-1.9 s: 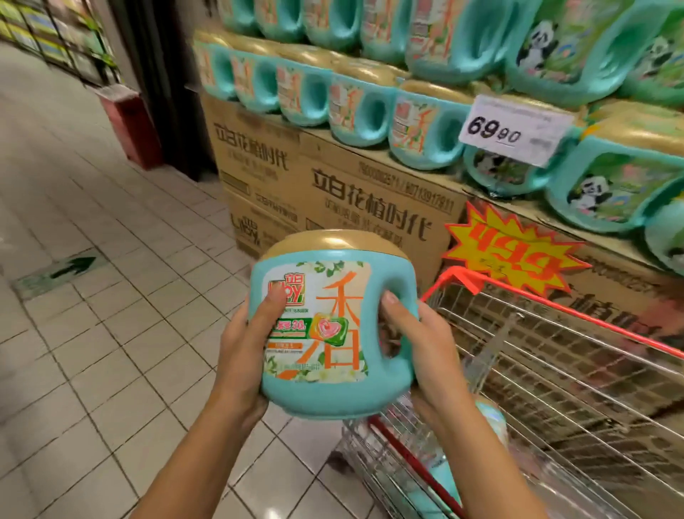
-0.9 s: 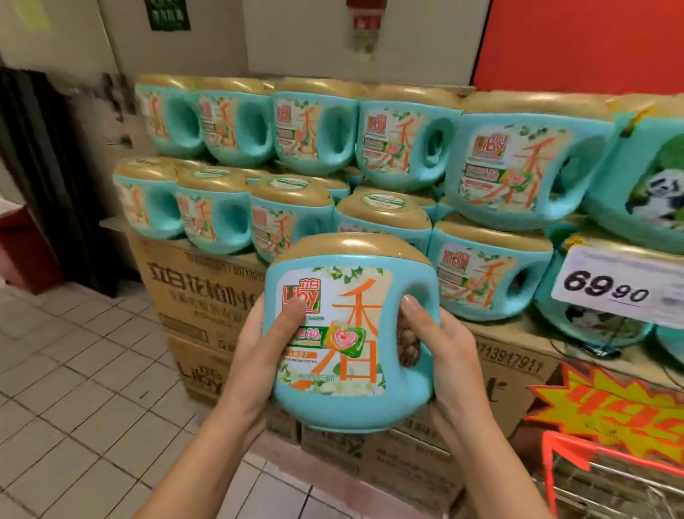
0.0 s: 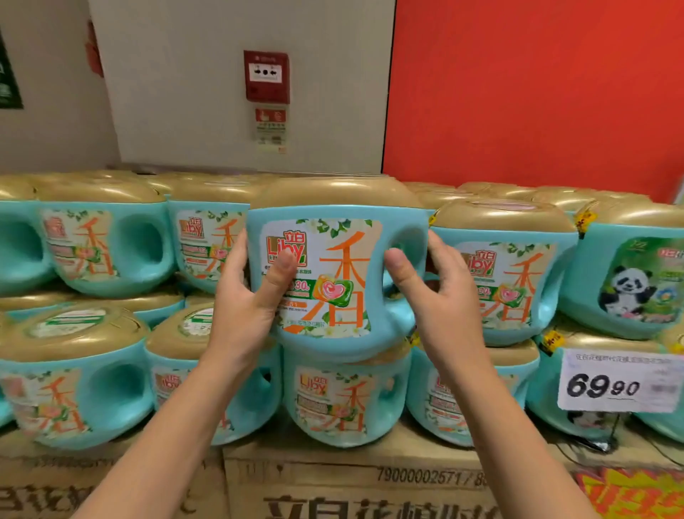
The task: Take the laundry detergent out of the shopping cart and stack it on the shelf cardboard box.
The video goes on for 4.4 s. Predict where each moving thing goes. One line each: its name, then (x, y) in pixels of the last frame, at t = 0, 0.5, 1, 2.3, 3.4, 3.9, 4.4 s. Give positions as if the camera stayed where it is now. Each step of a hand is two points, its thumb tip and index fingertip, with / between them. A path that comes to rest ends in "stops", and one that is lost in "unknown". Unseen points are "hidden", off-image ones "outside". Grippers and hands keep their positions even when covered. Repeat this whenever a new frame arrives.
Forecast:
teal detergent tub with gold lid: (337, 269) (350, 266) (352, 266) (356, 266) (351, 267) (351, 267) hidden
left hand: (295, 253)/(281, 229) (309, 265)/(285, 222) (340, 311)/(285, 230) (368, 317)/(276, 247) (354, 374)/(341, 342) outside unknown
right hand: (386, 252)/(398, 227) (364, 291)/(423, 240) (372, 283)/(425, 248) (467, 291)/(545, 264) (576, 397)/(594, 367) unknown

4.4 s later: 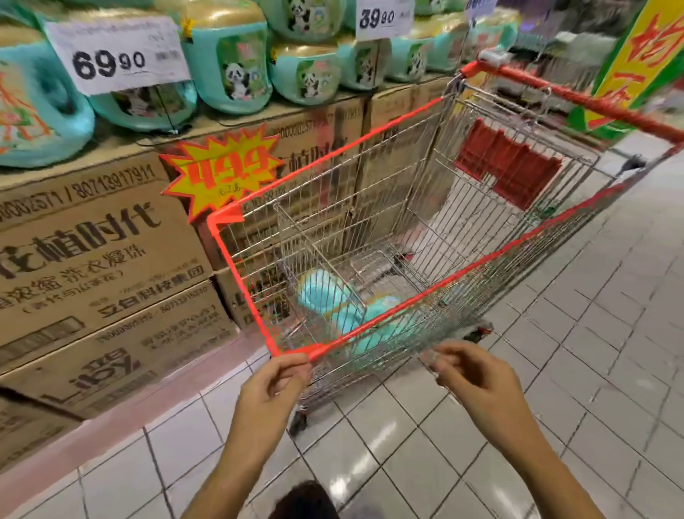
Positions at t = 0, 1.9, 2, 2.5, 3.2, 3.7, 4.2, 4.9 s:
teal detergent tub with gold lid: (385, 324) (390, 311) (391, 307) (405, 239) (437, 173) (438, 163) (459, 139) (449, 144)
left hand: (304, 374)/(310, 362) (391, 310)/(382, 321) (393, 305)/(386, 317) (398, 240)/(387, 255) (398, 187)/(382, 189) (416, 202)/(402, 188) (422, 180)/(393, 169) (402, 166)/(397, 174)
right hand: (433, 364)/(429, 354) (398, 309)/(398, 316) (396, 305)/(397, 314) (408, 243)/(405, 250) (437, 180)/(425, 190) (434, 163)/(421, 166) (448, 158)/(424, 156) (449, 145)/(431, 156)

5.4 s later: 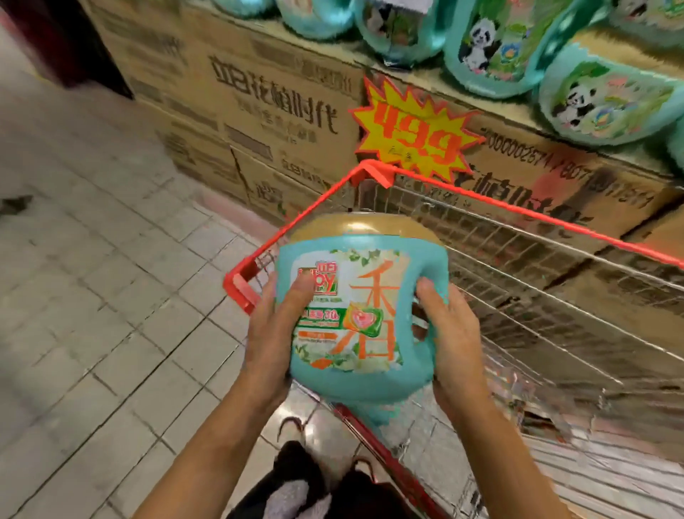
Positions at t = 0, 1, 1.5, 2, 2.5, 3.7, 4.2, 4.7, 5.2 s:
teal detergent tub with gold lid: (361, 308) (57, 151) (99, 11) outside outside outside outside outside hidden
left hand: (313, 281)/(322, 269) outside/(52, 141) outside/(101, 7) outside outside outside outside outside (148, 144)/(146, 140)
right hand: (421, 284)/(406, 280) (124, 130)/(116, 141) outside/(146, 9) outside outside outside outside (171, 12)/outside (151, 209)/(148, 196)

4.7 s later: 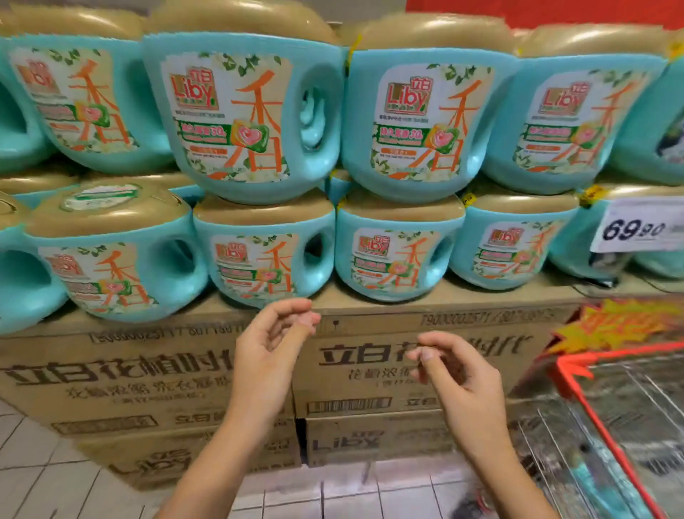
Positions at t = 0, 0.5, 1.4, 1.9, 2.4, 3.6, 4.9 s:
teal detergent tub with gold lid: (609, 498) (609, 498) (609, 498) (609, 498) (609, 498) outside outside
left hand: (316, 327)/(319, 314) outside outside outside outside outside outside
right hand: (428, 360)/(421, 352) outside outside outside outside outside outside

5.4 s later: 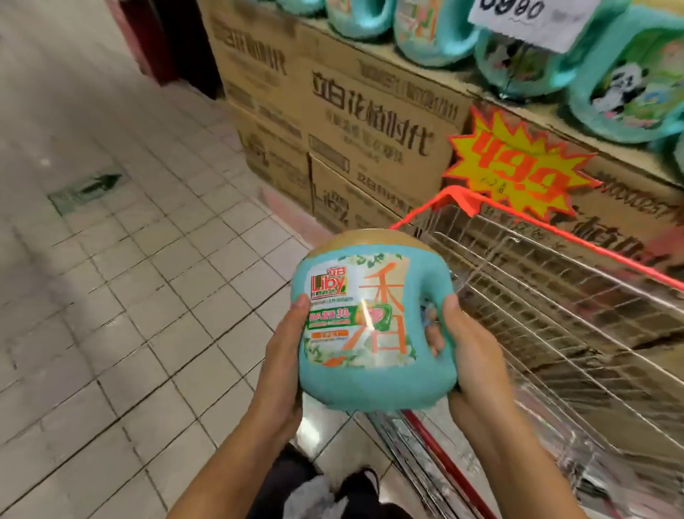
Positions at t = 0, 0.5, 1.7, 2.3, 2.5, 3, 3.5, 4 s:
teal detergent tub with gold lid: (374, 320) (143, 290) (102, 76) outside outside outside outside outside
left hand: (302, 298)/(334, 295) (48, 281)/(103, 277) (55, 51)/(82, 65) outside outside outside outside outside
right hand: (438, 292)/(422, 323) (219, 257)/(208, 273) (147, 72)/(136, 78) outside outside outside outside outside

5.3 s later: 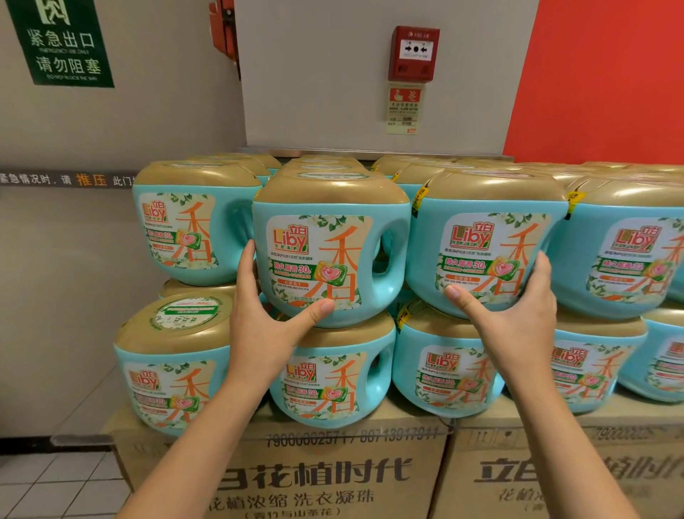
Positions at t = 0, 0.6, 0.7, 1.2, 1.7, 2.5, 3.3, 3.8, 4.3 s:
left hand: (334, 306)/(256, 237) (289, 337)/(270, 310) (291, 375)/(285, 351) outside outside outside outside outside outside
right hand: (451, 287)/(524, 247) (512, 317)/(552, 293) (525, 353)/(539, 335) outside unknown

